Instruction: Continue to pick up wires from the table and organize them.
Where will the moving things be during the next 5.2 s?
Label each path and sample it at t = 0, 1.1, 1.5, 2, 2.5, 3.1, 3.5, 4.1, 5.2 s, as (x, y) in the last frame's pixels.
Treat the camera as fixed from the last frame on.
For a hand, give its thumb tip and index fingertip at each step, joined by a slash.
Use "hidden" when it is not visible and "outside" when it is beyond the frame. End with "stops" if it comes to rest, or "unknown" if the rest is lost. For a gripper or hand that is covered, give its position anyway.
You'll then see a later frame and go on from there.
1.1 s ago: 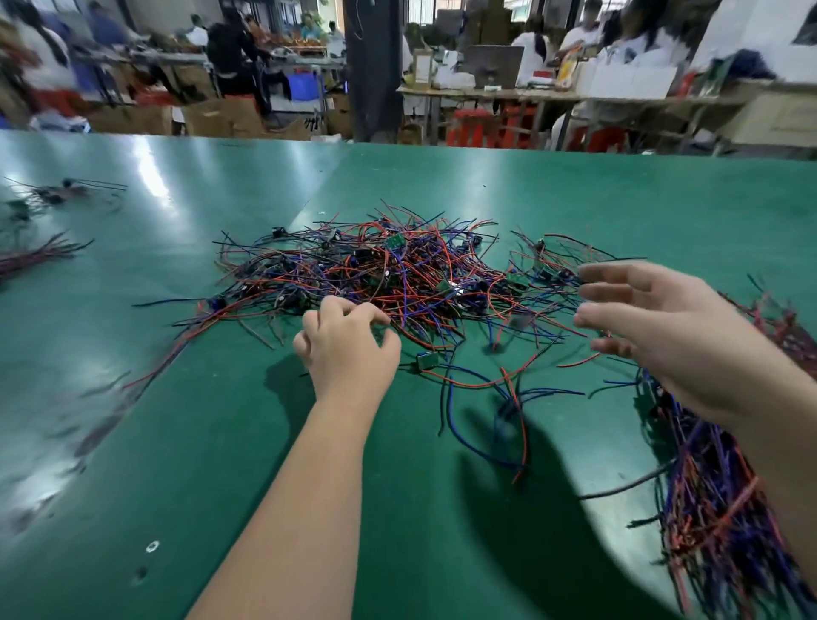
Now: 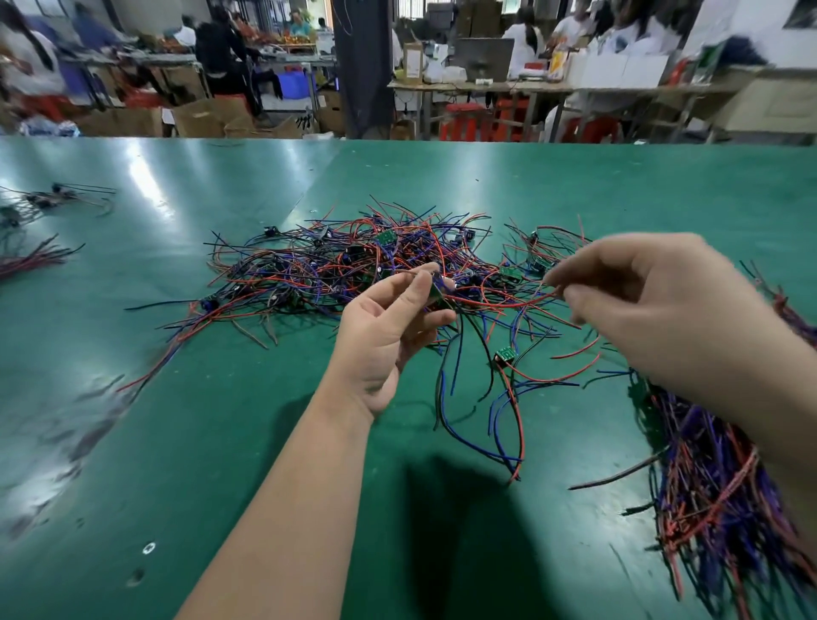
small circuit board with red, black and blue wires: (438, 289) (522, 355) (544, 364) (549, 372) (575, 417) (583, 490) (528, 309) (610, 359) (585, 437)
left hand: (431, 280)/(442, 271) (526, 351)/(550, 344) (546, 344)/(570, 351) (547, 351)/(575, 379) (587, 401)/(615, 420) (592, 474)/(625, 488) (542, 318)/(527, 295) (580, 398)/(628, 360) (589, 433)/(593, 436)
right hand: (559, 286)/(543, 288) (740, 277)/(586, 302) (612, 319)/(588, 272) (567, 328)/(533, 379) (587, 352)/(573, 354) (717, 293)/(677, 315) (547, 409)/(528, 377) (622, 328)/(606, 321) (613, 334)/(596, 339)

